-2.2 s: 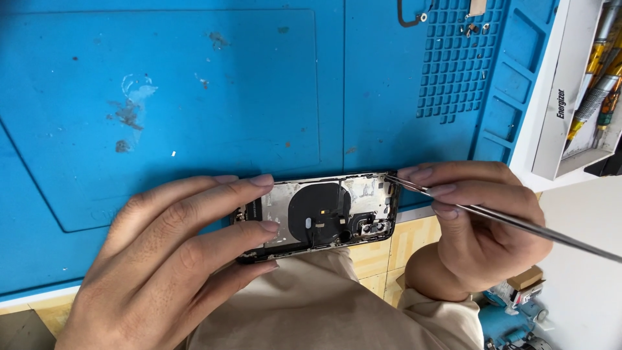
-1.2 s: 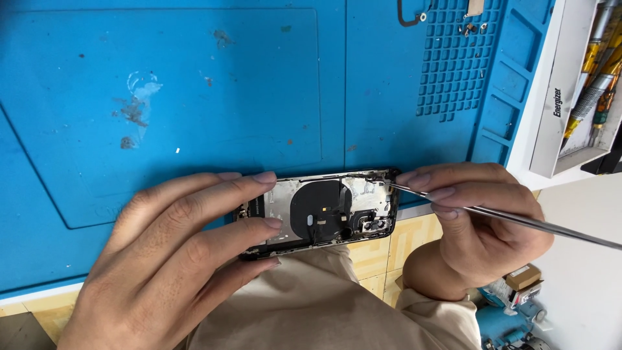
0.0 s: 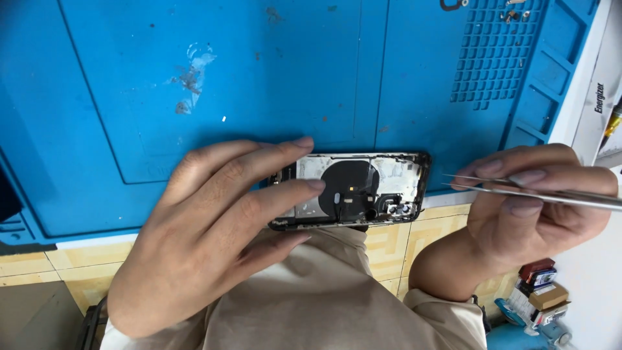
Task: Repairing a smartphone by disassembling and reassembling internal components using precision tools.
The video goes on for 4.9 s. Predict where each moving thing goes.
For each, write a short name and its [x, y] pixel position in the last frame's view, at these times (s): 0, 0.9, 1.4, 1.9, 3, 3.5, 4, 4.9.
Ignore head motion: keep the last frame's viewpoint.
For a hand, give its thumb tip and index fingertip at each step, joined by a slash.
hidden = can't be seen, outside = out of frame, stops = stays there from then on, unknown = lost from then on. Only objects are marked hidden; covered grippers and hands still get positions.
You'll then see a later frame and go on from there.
opened smartphone housing with charging coil: [346, 191] [326, 199] [346, 180] [368, 159] [377, 155] [372, 159] [372, 161] [375, 163]
small needle-tip bottle of yellow liquid: hidden hidden hidden hidden [451, 246] [445, 243] [434, 247] [418, 244]
left hand: [311, 233]/[310, 183] [327, 240]/[279, 244] [320, 250]/[321, 246] [397, 262]/[387, 238] [373, 251]/[373, 151] [371, 253]/[382, 136] [370, 259]/[382, 132] [376, 264]/[386, 125]
right hand: [520, 200]/[527, 178] outside unknown

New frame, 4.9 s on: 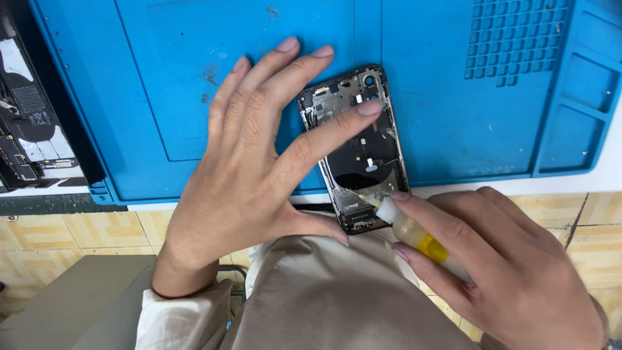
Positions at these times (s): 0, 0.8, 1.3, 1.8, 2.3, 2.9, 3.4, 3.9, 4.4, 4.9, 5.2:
opened smartphone housing with charging coil: [355, 151] [378, 199] [382, 201] [377, 205] [373, 194] [377, 184] [356, 190] [367, 177] [368, 164] stops
small needle-tip bottle of yellow liquid: [423, 239] outside outside outside outside outside outside hidden hidden hidden hidden
orange patterned precision knife with green collar: hidden hidden outside outside outside hidden outside [458, 299] [432, 262] [436, 267] [437, 266]
left hand: [355, 248]/[366, 114] [357, 266]/[389, 141] [363, 273]/[394, 143] [347, 249]/[453, 173] [353, 238]/[417, 168] [379, 237]/[395, 145] [367, 228]/[359, 135] [376, 226]/[346, 120] [369, 207]/[350, 124] [375, 204]/[358, 127] [378, 208]/[355, 128]
right hand: [404, 259]/[405, 197] outside outside outside outside outside [582, 324]/[583, 301] [422, 270]/[435, 262] [414, 259]/[422, 245] [419, 262]/[429, 249] [415, 257]/[430, 252]

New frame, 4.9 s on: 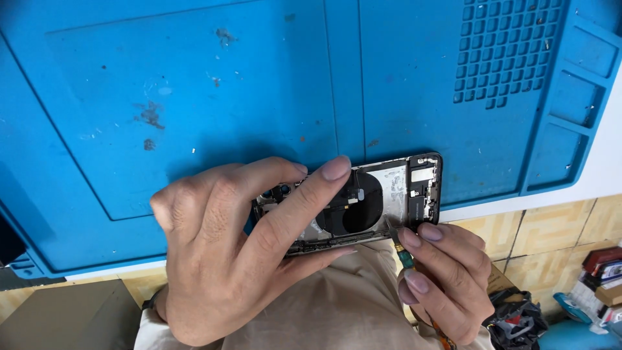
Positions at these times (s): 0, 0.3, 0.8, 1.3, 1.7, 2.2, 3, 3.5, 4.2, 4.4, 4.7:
orange patterned precision knife with green collar: [424, 297] [425, 295] [424, 294] [422, 293] [424, 291] [429, 292] [449, 293] stops
left hand: [357, 248]/[331, 165] [360, 247]/[328, 167] [360, 246]/[330, 169] [362, 242]/[333, 168] [359, 243]/[335, 170] [357, 242]/[333, 167] [351, 243]/[317, 171] [349, 246]/[317, 170] [351, 248]/[321, 169] [353, 249]/[323, 168] [347, 256]/[322, 172]
right hand: [404, 288]/[413, 274] [400, 281]/[415, 277] [402, 284]/[415, 273] [398, 280]/[415, 270] [401, 281]/[414, 270] [400, 275]/[417, 266] [402, 268]/[417, 258] [405, 273]/[416, 257] [397, 265]/[413, 256] stops

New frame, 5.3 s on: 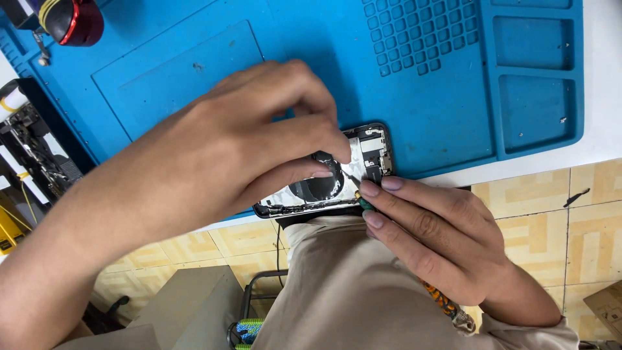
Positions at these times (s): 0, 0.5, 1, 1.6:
opened smartphone housing with charging coil: [319, 175] [328, 175] [328, 176] [333, 176]
orange patterned precision knife with green collar: [403, 255] [408, 254] [410, 256] [418, 258]
left hand: [335, 166]/[344, 153] [344, 168]/[336, 170] [342, 164]/[340, 167] [313, 158]/[350, 168]
right hand: [375, 230]/[371, 214] [385, 230]/[373, 216] [391, 238]/[375, 216] [394, 239]/[378, 219]

